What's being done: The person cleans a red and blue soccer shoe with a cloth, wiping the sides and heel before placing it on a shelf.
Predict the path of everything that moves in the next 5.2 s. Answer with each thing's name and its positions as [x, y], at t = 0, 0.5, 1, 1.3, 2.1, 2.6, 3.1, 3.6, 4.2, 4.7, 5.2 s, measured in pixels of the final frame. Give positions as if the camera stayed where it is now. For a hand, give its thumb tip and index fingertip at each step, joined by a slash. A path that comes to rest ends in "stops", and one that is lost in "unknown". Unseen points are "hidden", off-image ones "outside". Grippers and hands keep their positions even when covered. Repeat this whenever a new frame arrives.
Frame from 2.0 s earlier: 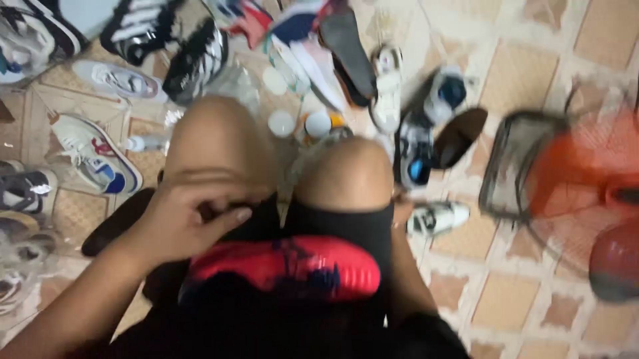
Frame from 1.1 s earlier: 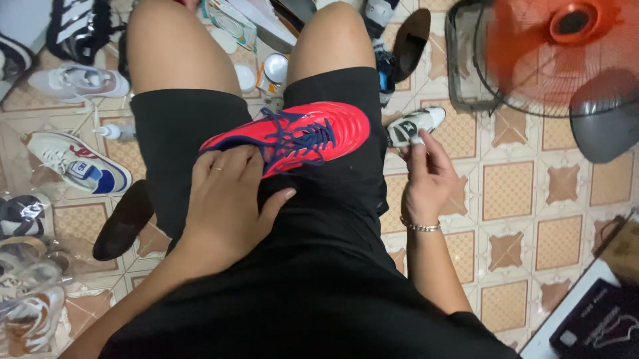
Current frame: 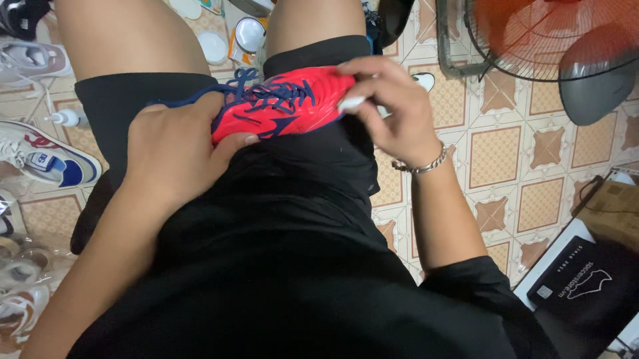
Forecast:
red and blue soccer shoe: [265, 106] [266, 109] [269, 109] [269, 108] [271, 105] [297, 116] [287, 119] [267, 122] stops
small white cloth: [350, 103] [353, 102] [361, 92] [358, 93] [409, 104] [430, 97] [349, 119] [289, 153] [295, 152] [294, 155] [310, 154]
left hand: [254, 138]/[219, 116] [254, 139]/[216, 117] [255, 139]/[221, 115] [254, 138]/[223, 109] [254, 139]/[213, 126] [275, 171]/[279, 148] [275, 189]/[293, 132] [273, 208]/[281, 138] [281, 205]/[283, 156] [284, 201]/[276, 166] [283, 200]/[285, 151]
right hand: [351, 98]/[351, 94] [359, 95]/[356, 93] [354, 98]/[355, 95] [360, 93]/[360, 90] [422, 102]/[407, 97] [436, 104]/[427, 97] [351, 120]/[353, 115] [287, 155]/[287, 147] [285, 153]/[286, 148] [284, 157]/[285, 152] [305, 150]/[306, 147]

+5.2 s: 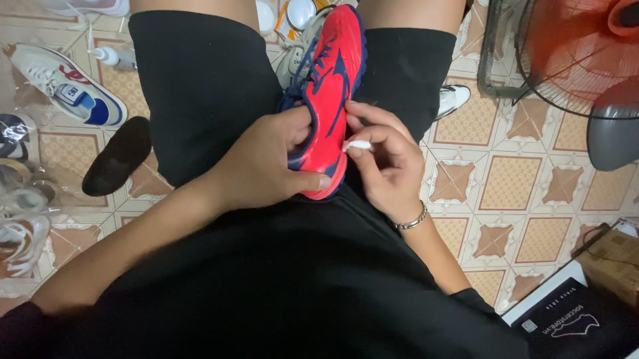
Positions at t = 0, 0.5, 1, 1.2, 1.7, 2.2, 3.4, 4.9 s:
red and blue soccer shoe: [327, 100] [323, 104] [323, 104] [324, 106] [326, 104] [323, 101] [322, 101] [349, 108]
small white cloth: [356, 146] [343, 154] [343, 155] [345, 151] [363, 137] [362, 143] [334, 154] [365, 117]
left hand: [325, 184]/[336, 137] [325, 182]/[338, 132] [326, 185]/[336, 135] [324, 185]/[334, 137] [327, 183]/[335, 134] [335, 183]/[311, 157] [336, 185]/[312, 162] [330, 209]/[340, 134]
right hand: [352, 141]/[354, 139] [338, 147]/[340, 144] [340, 146]/[342, 145] [342, 148]/[341, 147] [354, 142]/[355, 137] [367, 151]/[368, 134] [337, 152]/[338, 146] [365, 116]/[372, 108]

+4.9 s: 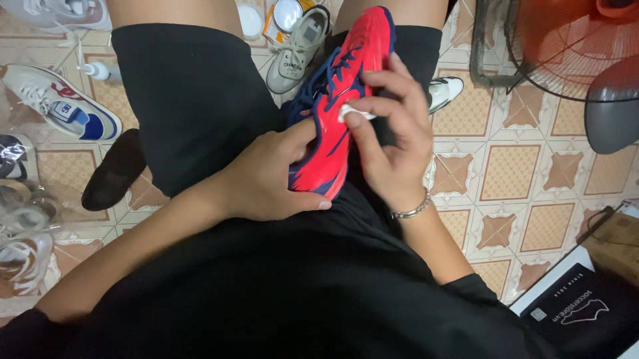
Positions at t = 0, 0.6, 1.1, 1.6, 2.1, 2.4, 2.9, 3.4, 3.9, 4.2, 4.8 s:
red and blue soccer shoe: [337, 105] [305, 117] [383, 139] [346, 120] [349, 148] [338, 141] [336, 138] [337, 143] stops
small white cloth: [354, 113] [390, 122] [484, 119] [445, 70] [430, 68] [359, 134] [356, 143] [363, 131] [388, 105] [388, 104] [377, 128]
left hand: [325, 207]/[331, 132] [293, 188]/[295, 155] [399, 155]/[380, 134] [380, 68]/[410, 50] [369, 110]/[392, 59] [351, 96]/[367, 44] [346, 97]/[366, 43] [346, 92]/[378, 52] [343, 155]/[381, 50] [342, 152]/[375, 49] [340, 155]/[370, 45]
right hand: [355, 112]/[361, 103] [402, 126]/[389, 119] [504, 128]/[490, 128] [436, 69]/[441, 63] [430, 60]/[437, 46] [369, 115]/[372, 108] [358, 148]/[358, 145] [366, 123]/[367, 113] [372, 109]/[380, 103] [374, 110]/[379, 103] [373, 119]/[377, 114]

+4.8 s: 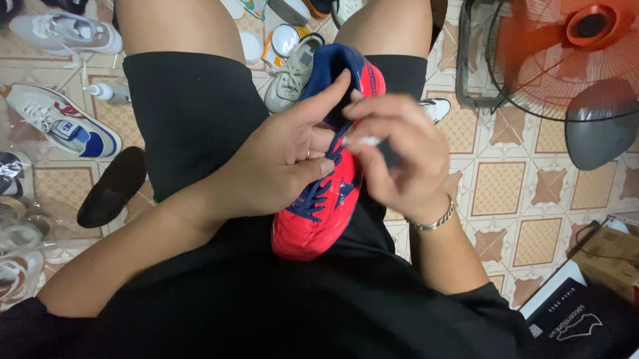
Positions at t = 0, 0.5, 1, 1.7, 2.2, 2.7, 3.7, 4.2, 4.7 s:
red and blue soccer shoe: [329, 158] [329, 158] [330, 157] [323, 150] [325, 150] [309, 142] [292, 146] [247, 124] [261, 36]
small white cloth: [361, 142] [362, 142] [364, 135] [429, 113] [410, 116] [368, 133] [316, 207] [411, 65] [407, 14]
left hand: [329, 167]/[353, 71] [328, 166]/[351, 73] [326, 169]/[348, 77] [309, 149]/[323, 71] [325, 171]/[329, 85] [317, 147]/[322, 120] [307, 136]/[291, 128] [257, 95]/[230, 92] [239, 31]/[238, 38]
right hand: [357, 135]/[361, 130] [358, 136]/[358, 132] [354, 138]/[358, 136] [440, 116]/[429, 108] [414, 120]/[408, 109] [358, 139]/[362, 131] [319, 207]/[315, 198] [411, 64]/[413, 62] [406, 13]/[407, 10]

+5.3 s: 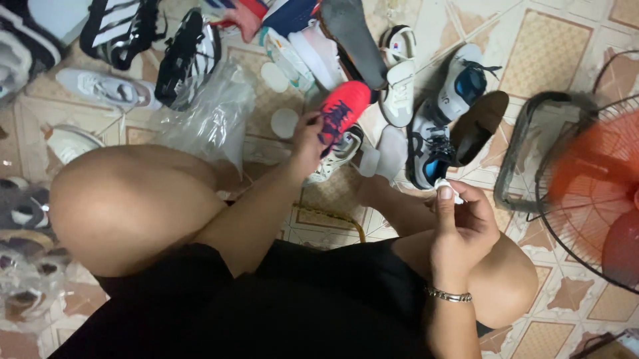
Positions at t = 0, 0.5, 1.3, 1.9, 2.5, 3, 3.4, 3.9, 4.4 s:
red and blue soccer shoe: [336, 118] [307, 32] outside outside outside [263, 76] [271, 82] [273, 79] [270, 99]
left hand: [320, 116]/[320, 112] [274, 19]/[285, 8] outside outside [202, 45]/outside [318, 135]/[331, 108] [318, 142]/[332, 108] [298, 156]/[297, 42] [311, 168]/[321, 119]
right hand: [444, 189]/[448, 185] [335, 205]/[333, 194] [298, 148]/[291, 131] [296, 146]/[293, 138] [383, 49]/[392, 44] [288, 200]/[319, 202] [371, 157]/[419, 165] [390, 125]/[427, 135] [388, 111]/[424, 75]

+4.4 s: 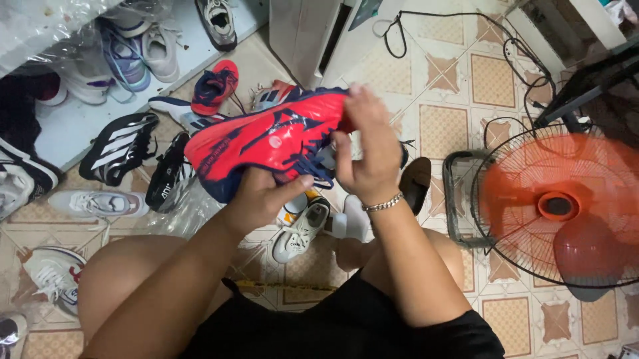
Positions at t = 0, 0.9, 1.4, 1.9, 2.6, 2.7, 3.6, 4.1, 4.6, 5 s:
red and blue soccer shoe: [275, 140] [269, 142] [268, 140] [267, 143] [267, 154] [267, 152] [276, 150] stops
left hand: [305, 179]/[306, 148] [302, 180]/[303, 150] [303, 183]/[303, 162] [303, 188]/[301, 171] [304, 192]/[306, 178] [304, 192]/[303, 173] [309, 186]/[314, 173] [300, 199]/[314, 181] [298, 213]/[311, 195] [312, 187]/[319, 179]
right hand: [343, 126]/[353, 100] [319, 144]/[320, 111] [354, 130]/[354, 110] [357, 130]/[359, 112] [344, 130]/[343, 100] [323, 150]/[312, 123] [305, 162]/[285, 140] [278, 190]/[252, 164] [265, 224]/[240, 199] [260, 219]/[243, 198]

